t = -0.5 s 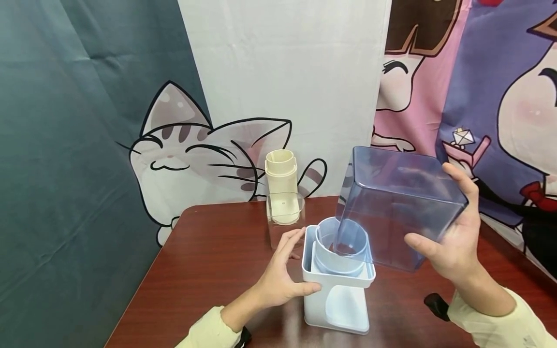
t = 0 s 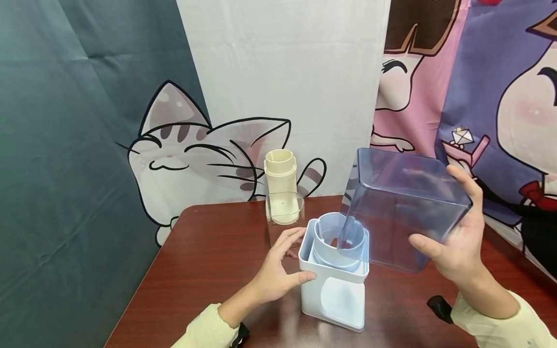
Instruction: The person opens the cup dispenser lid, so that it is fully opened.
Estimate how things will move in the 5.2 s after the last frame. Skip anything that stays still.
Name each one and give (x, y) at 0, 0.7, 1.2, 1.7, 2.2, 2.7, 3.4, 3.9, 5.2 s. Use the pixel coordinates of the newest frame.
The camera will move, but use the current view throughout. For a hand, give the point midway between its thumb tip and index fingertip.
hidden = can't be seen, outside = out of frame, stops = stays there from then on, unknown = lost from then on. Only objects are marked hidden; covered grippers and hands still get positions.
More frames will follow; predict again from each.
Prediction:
translucent blue square dispenser lid: (404, 209) (411, 215) (413, 218) (421, 216) (425, 219) (427, 221) (418, 231) (402, 235) (383, 246)
pale blue cup dispenser stand: (334, 273) (337, 269) (338, 264) (340, 260) (341, 259) (340, 255) (339, 241) (339, 234) (336, 213)
left hand: (312, 252) (307, 243) (310, 233) (310, 229) (322, 237) (326, 235) (325, 225) (327, 217) (325, 197)
right hand: (428, 205) (434, 212) (436, 215) (449, 214) (455, 216) (456, 220) (447, 228) (425, 231) (402, 238)

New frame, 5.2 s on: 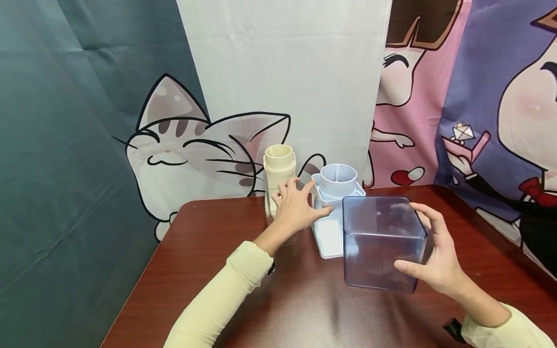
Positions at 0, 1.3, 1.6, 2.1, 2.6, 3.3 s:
translucent blue square dispenser lid: (383, 243) (366, 246) (357, 245) (352, 241) (356, 240) (349, 237)
pale blue cup dispenser stand: (336, 210) (329, 191) (329, 189) (327, 185) (326, 181) (326, 178)
left hand: (324, 194) (319, 175) (318, 173) (316, 171) (316, 168) (314, 165)
right hand: (402, 235) (384, 237) (374, 236) (368, 230) (371, 229) (363, 224)

